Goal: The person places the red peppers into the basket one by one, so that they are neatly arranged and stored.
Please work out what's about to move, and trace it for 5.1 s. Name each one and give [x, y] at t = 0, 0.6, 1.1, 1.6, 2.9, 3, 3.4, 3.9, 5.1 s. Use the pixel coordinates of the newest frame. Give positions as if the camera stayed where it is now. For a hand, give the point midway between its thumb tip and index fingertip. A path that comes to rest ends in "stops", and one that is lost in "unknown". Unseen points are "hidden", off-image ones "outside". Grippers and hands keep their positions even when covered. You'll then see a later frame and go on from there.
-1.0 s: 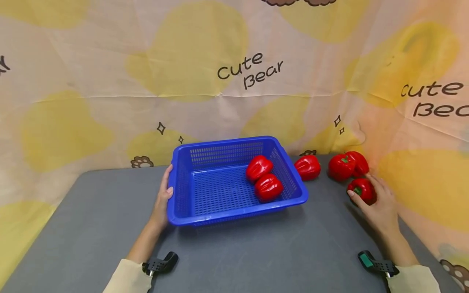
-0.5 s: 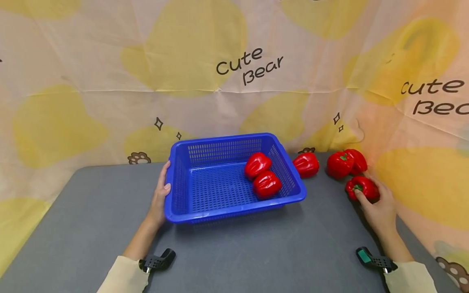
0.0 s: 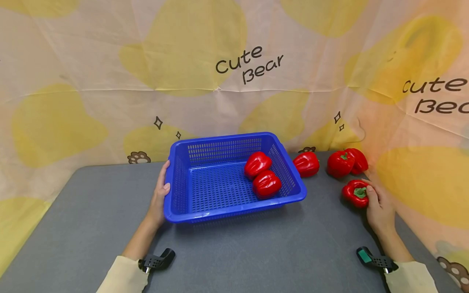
red bell pepper: [357, 193] [356, 194] [344, 194] [348, 196] [344, 198] [342, 197] [336, 197] [342, 200] [336, 197]
right hand: [364, 184] [364, 183] [346, 188] [356, 191] [333, 194] [332, 194] [329, 194] [336, 199] [329, 193]

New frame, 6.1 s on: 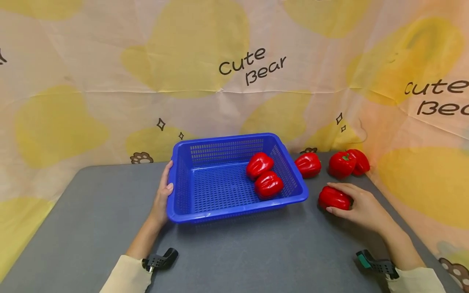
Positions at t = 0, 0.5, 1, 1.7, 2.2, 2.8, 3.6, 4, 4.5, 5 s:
red bell pepper: [334, 199] [332, 193] [294, 186] [236, 182] [234, 190] [240, 191] stops
right hand: [326, 198] [324, 193] [285, 189] [226, 184] [224, 192] [232, 192] [233, 193] [237, 186] [279, 162] [318, 142]

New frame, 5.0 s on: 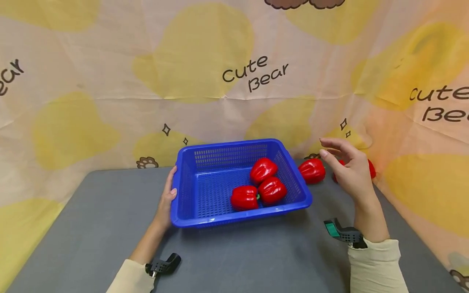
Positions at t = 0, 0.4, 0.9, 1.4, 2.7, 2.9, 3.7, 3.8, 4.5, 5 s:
red bell pepper: [311, 171] [311, 171] [311, 169] [313, 171] [313, 171] [313, 172] [315, 176] [314, 177] stops
right hand: [320, 148] [317, 151] [306, 162] [309, 164] [311, 165] [310, 166] [313, 166] [315, 166] [315, 168] [307, 167]

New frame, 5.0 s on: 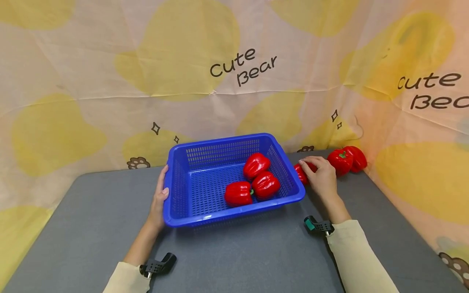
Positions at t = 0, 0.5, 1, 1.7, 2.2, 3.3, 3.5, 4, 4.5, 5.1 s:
red bell pepper: [304, 173] [303, 168] [304, 165] [309, 156] [298, 152] [233, 159] [228, 162] [223, 166] [222, 174] [226, 175]
right hand: [300, 161] [298, 162] [303, 163] [309, 150] [297, 145] [228, 156] [223, 160] [218, 165] [217, 171] [220, 172]

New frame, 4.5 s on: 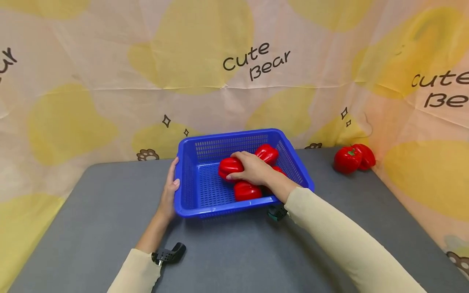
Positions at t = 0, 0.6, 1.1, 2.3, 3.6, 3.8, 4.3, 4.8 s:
right hand: [227, 166] [229, 167] [232, 166] [231, 165] [320, 139] [344, 139] [361, 157] [354, 157]

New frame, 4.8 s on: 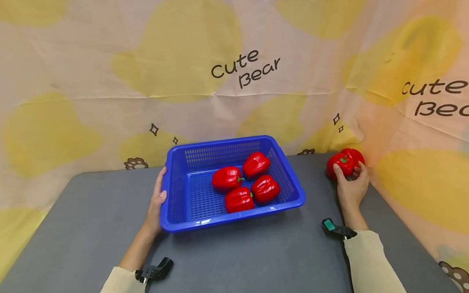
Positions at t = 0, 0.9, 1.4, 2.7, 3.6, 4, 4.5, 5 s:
red bell pepper: [340, 166] [314, 160] [315, 161] [309, 163] [310, 164] [313, 168] stops
right hand: [346, 164] [324, 159] [317, 158] [312, 162] stops

